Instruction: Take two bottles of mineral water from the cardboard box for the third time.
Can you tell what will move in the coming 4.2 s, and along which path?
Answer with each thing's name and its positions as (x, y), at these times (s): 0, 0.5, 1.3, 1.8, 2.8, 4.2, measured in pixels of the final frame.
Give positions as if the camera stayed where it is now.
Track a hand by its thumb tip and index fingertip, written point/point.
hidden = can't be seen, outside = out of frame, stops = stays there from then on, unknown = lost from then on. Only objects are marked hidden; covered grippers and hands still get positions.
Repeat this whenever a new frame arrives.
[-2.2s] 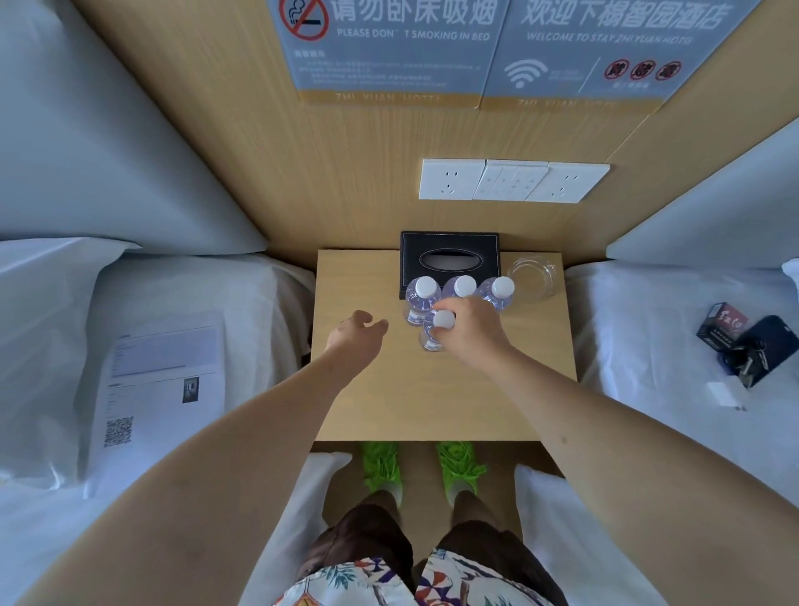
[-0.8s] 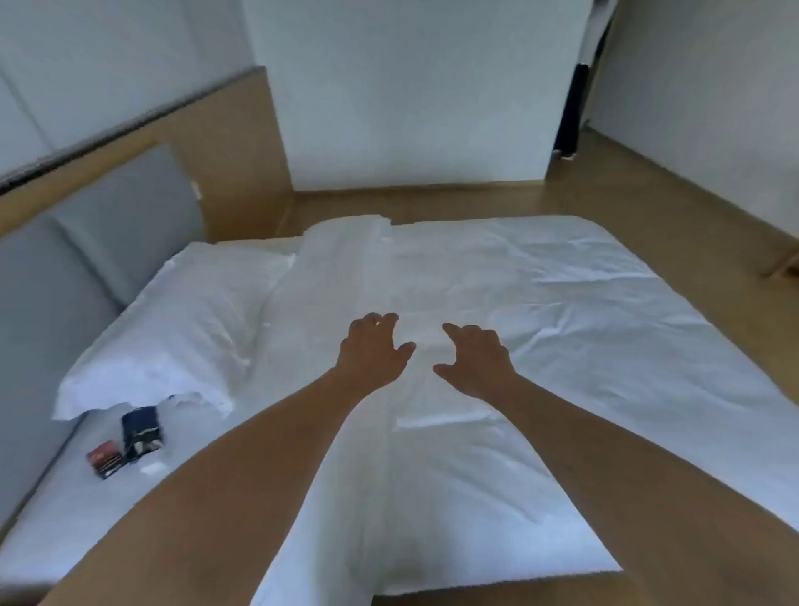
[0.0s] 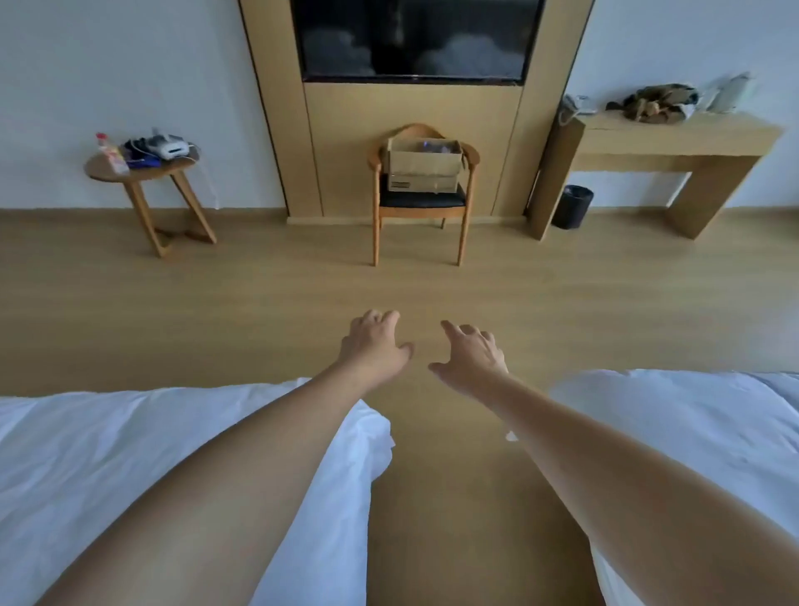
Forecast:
white-capped water bottle: hidden hidden hidden hidden (423, 160) (418, 144)
left hand: (412, 342)/(394, 316) (455, 230)/(446, 216) (409, 139)/(402, 136) (416, 131)/(411, 129) (411, 155)/(408, 154) (410, 157)/(409, 155)
right hand: (429, 365)/(443, 324) (467, 235)/(480, 219) (419, 143)/(429, 135) (426, 132)/(432, 129) (423, 158)/(425, 157) (416, 144)/(418, 142)

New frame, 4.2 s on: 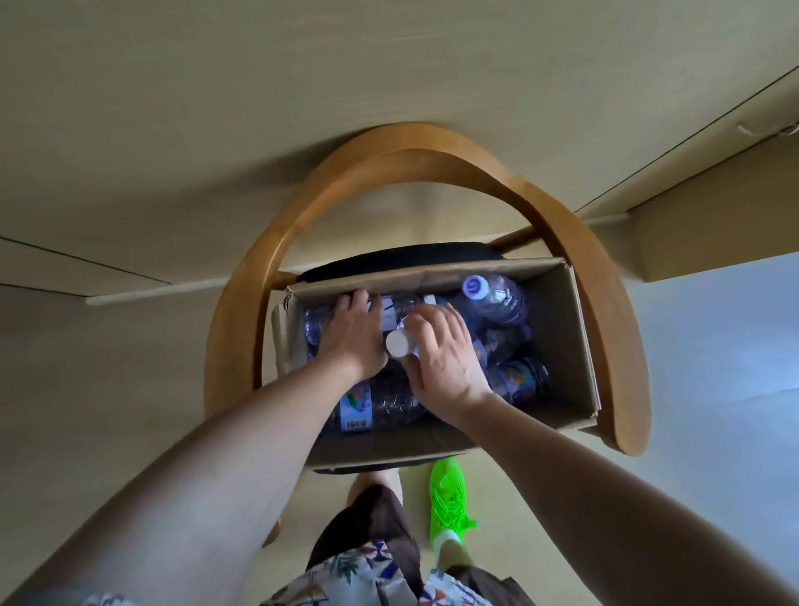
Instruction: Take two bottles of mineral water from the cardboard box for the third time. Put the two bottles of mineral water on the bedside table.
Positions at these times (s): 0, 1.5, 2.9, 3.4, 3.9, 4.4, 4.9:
white-capped water bottle: (417, 347) (467, 384) (554, 581) hidden hidden hidden hidden
white-capped water bottle: hidden (428, 340) outside hidden hidden hidden hidden
left hand: (381, 341)/(376, 297) (420, 354)/(427, 319) (336, 548)/(318, 509) unknown
right hand: (410, 350)/(415, 322) (511, 309)/(463, 330) (431, 578)/(448, 516) unknown

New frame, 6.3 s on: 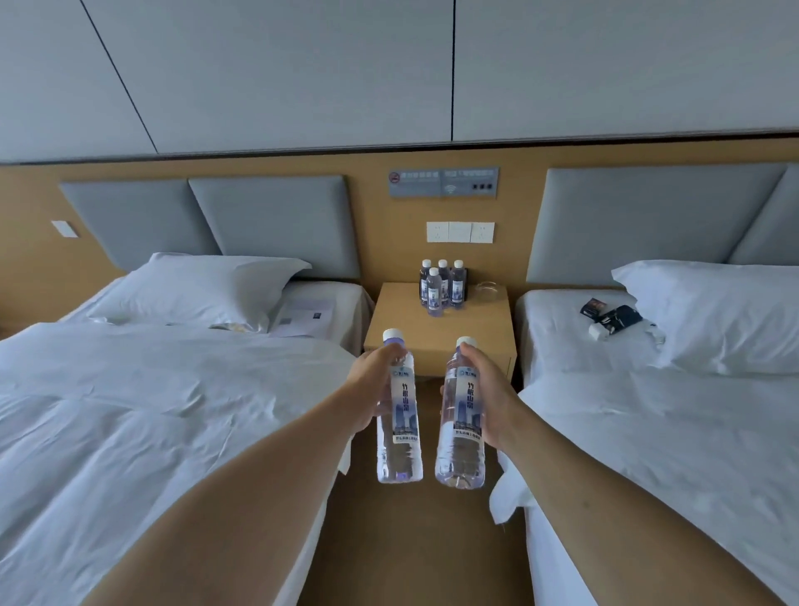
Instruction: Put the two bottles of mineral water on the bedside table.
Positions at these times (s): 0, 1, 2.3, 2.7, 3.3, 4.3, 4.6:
white-capped water bottle: (462, 415) (456, 303) stops
white-capped water bottle: (398, 409) (424, 315) (433, 328) (441, 324) (442, 319) stops
left hand: (406, 354)/(401, 363) (438, 268)/(428, 268) (435, 297)/(431, 292) (445, 291)/(435, 288) (425, 297)/(426, 288) (406, 293)/(405, 290) (407, 294)/(405, 291)
right hand: (456, 346)/(445, 375) (441, 260)/(448, 259) (452, 282)/(452, 278) (449, 276)/(458, 272) (436, 284)/(438, 283) (437, 281)/(441, 279) (433, 277)/(442, 278)

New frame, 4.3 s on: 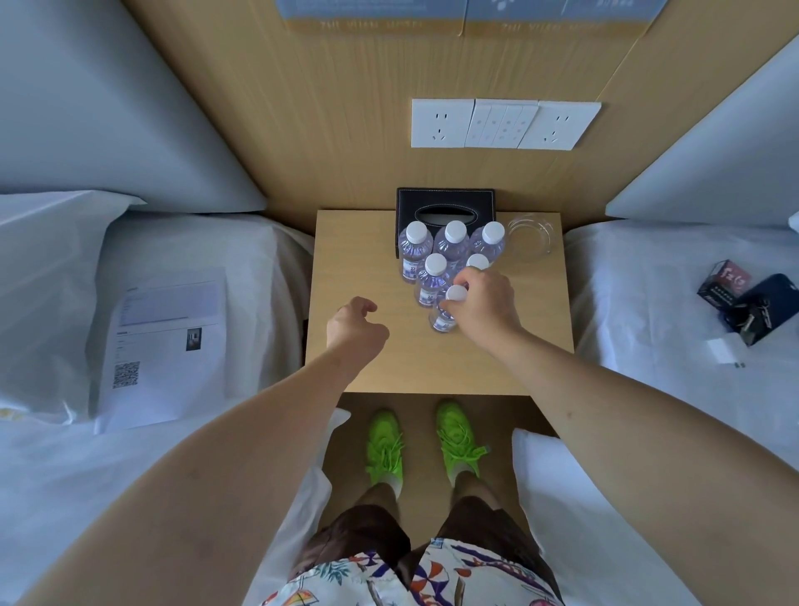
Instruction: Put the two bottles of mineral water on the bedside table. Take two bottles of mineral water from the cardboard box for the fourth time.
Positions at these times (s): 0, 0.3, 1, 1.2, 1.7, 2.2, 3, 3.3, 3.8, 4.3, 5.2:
left hand: (377, 327)/(372, 304) (379, 331)/(372, 307) (417, 275)/(413, 246) (445, 305)/(436, 256) outside outside unknown
right hand: (447, 301)/(457, 291) (439, 296)/(459, 290) (486, 291)/(502, 267) (529, 335)/(552, 297) outside unknown

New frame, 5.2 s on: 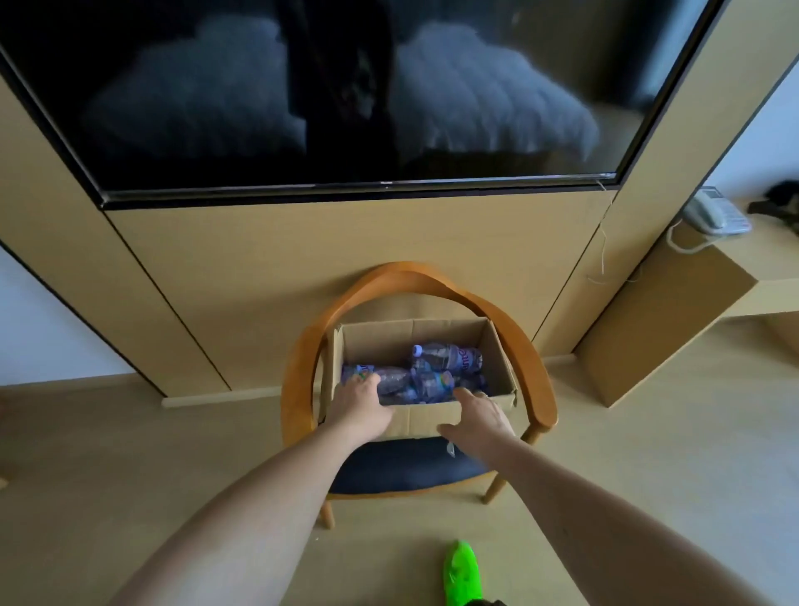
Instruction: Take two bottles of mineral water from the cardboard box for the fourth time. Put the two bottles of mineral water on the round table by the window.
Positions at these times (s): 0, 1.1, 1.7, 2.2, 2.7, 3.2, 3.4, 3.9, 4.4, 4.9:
purple-capped Ganten water bottle: (381, 380) (381, 380) (407, 351) (482, 301) outside outside outside outside outside outside
purple-capped Ganten water bottle: (449, 359) (449, 359) (447, 339) (538, 315) outside outside outside outside outside outside
left hand: (393, 404)/(379, 377) (382, 389)/(384, 370) (408, 370)/(403, 346) (506, 301)/(491, 290) outside outside outside outside outside outside
right hand: (434, 426)/(451, 391) (445, 371)/(433, 348) (450, 352)/(451, 327) (532, 305)/(550, 296) outside outside outside outside unknown

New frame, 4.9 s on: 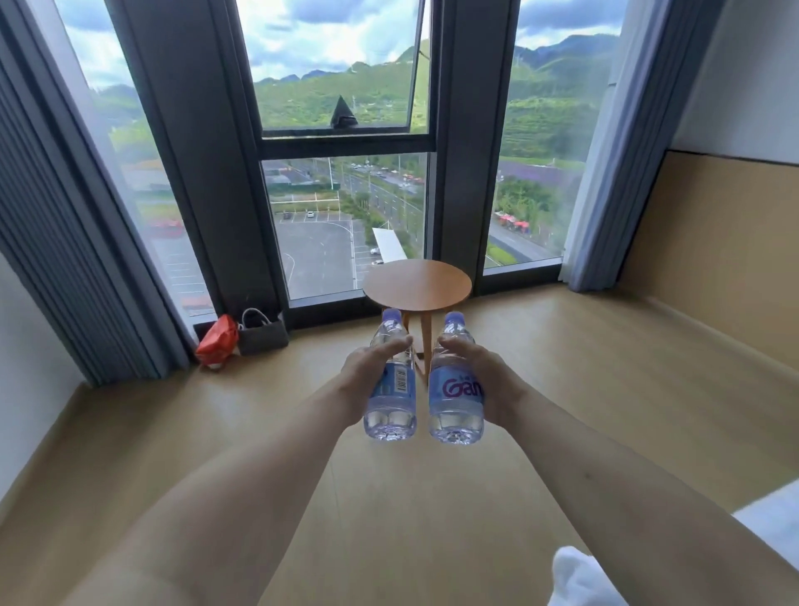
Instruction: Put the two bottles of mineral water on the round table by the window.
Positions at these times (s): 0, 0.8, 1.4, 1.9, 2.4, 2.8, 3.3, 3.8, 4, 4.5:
purple-capped Ganten water bottle: (390, 377) (404, 262) (396, 244) (394, 249) (399, 258) (399, 255) (393, 258) stops
purple-capped Ganten water bottle: (456, 381) (433, 243) (417, 220) (411, 224) (413, 233) (409, 230) stops
left hand: (414, 341)/(403, 356) (412, 238)/(411, 250) (402, 227)/(393, 233) (398, 232)/(390, 241) (404, 245)/(399, 250) (403, 246)/(400, 246) (397, 247)/(393, 249) (398, 249)/(387, 250) (396, 245)/(384, 243) (373, 215)/(359, 213)
right hand: (435, 342)/(437, 354) (427, 234)/(426, 249) (412, 225)/(416, 230) (409, 239)/(416, 238) (410, 247)/(415, 248) (406, 245)/(409, 246) (400, 246)/(404, 246) (400, 247)/(404, 246) (405, 245)/(407, 241) (377, 220)/(369, 214)

